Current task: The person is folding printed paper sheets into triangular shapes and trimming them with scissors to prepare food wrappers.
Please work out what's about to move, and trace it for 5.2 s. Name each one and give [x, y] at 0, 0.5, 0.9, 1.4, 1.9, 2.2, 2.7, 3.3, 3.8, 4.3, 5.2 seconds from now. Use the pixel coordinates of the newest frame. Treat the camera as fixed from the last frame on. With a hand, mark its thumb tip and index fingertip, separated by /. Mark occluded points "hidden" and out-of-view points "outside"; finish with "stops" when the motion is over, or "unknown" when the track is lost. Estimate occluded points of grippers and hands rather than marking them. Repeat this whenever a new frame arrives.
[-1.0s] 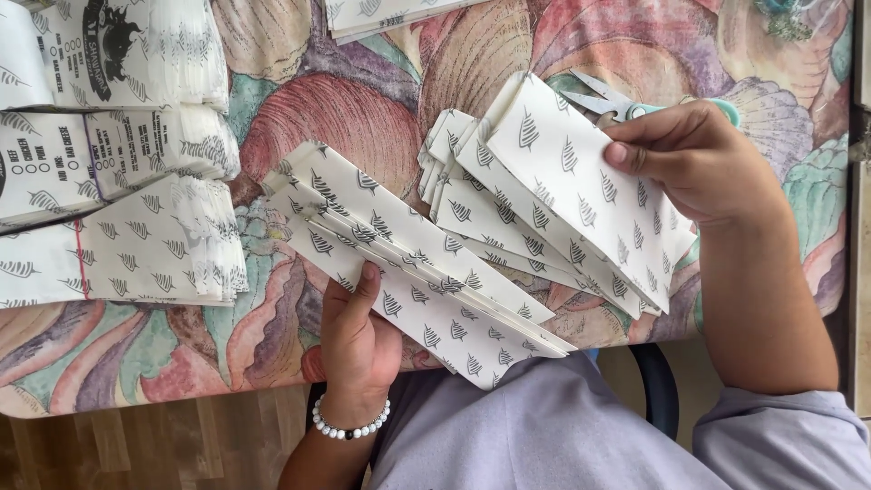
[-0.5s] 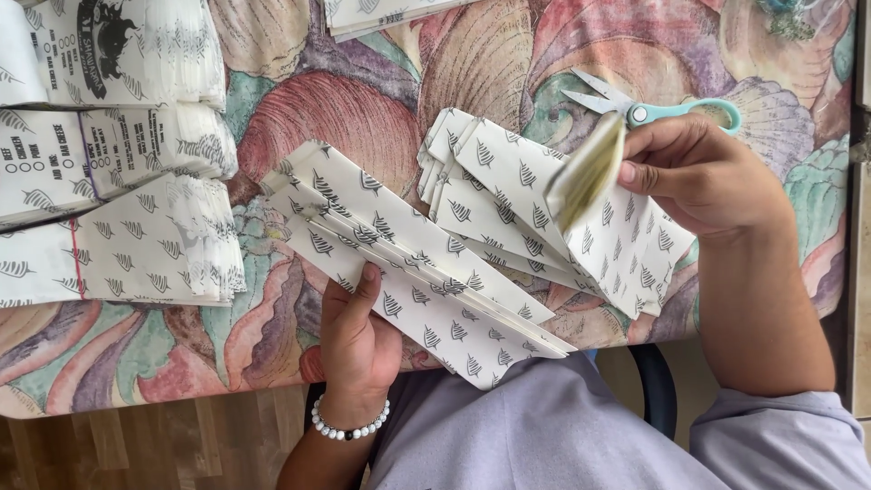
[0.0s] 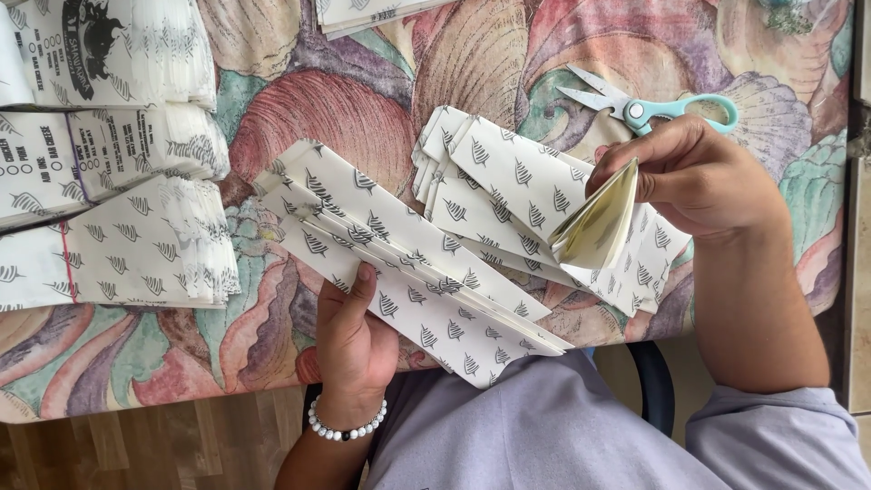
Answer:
folded leaf-print paper wrapper: [603, 229] [603, 212] [572, 166] hidden hidden hidden hidden hidden hidden hidden hidden
fanned bunch of folded leaf-print wrappers: [406, 265] [406, 266] [439, 247] [437, 275] [439, 275] [445, 270] [456, 290] [461, 276] [471, 276] [492, 286] hidden
pile of folded leaf-print wrappers: [531, 211] [531, 211] [531, 211] [531, 211] [531, 211] [531, 211] [531, 211] [531, 211] [531, 211] [531, 211] [551, 203]
left hand: [366, 271]/[351, 228] [369, 271]/[352, 227] [404, 259]/[399, 216] [405, 263]/[401, 224] [407, 262]/[406, 226] [414, 260]/[417, 221] [427, 268]/[435, 235] [419, 263]/[424, 224] [436, 255]/[430, 226] [439, 244]/[444, 213] [497, 266]/[467, 216]
right hand: [628, 186]/[603, 178] [627, 185]/[606, 169] [511, 250]/[503, 198] [569, 179]/[571, 115] [590, 180]/[599, 89] [499, 257]/[488, 209] [527, 254]/[521, 181] [531, 246]/[525, 185] [521, 270]/[520, 211] [514, 275]/[528, 192] [535, 225]/[577, 129]

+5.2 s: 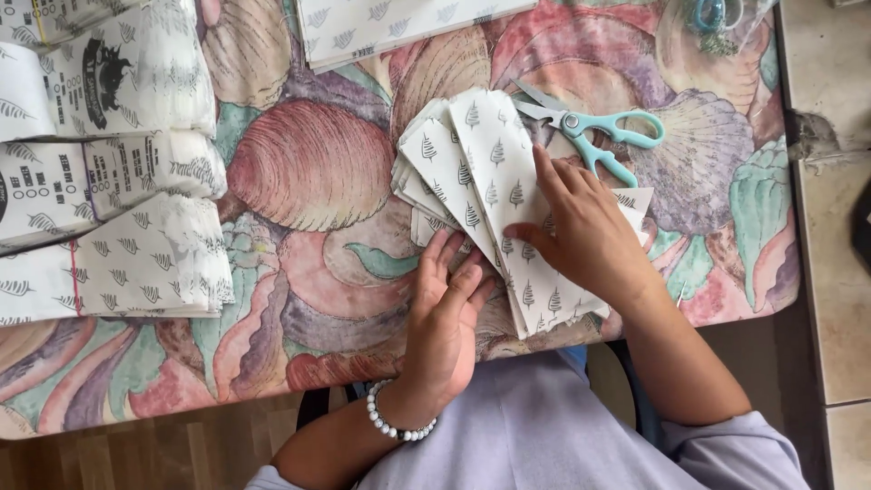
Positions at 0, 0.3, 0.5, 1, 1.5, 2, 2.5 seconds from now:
pile of folded leaf-print wrappers: [517, 211] [516, 231] [523, 231] [690, 169] [748, 175] stops
flat printed paper sheet: [408, 20] [408, 20] [408, 20] [408, 20] [408, 20] outside outside
left hand: [470, 268]/[444, 227] [481, 271]/[452, 225] [483, 276]/[455, 225] [612, 243]/[533, 134] [347, 54]/[350, 47] [351, 41]/[315, 6] [351, 32]/outside
right hand: [507, 233]/[538, 145] [516, 209]/[532, 187] [532, 221]/[532, 159] [691, 208]/[722, 133] [592, 86]/[612, 37] [384, 24]/[394, 17] [403, 2]/[426, 26]

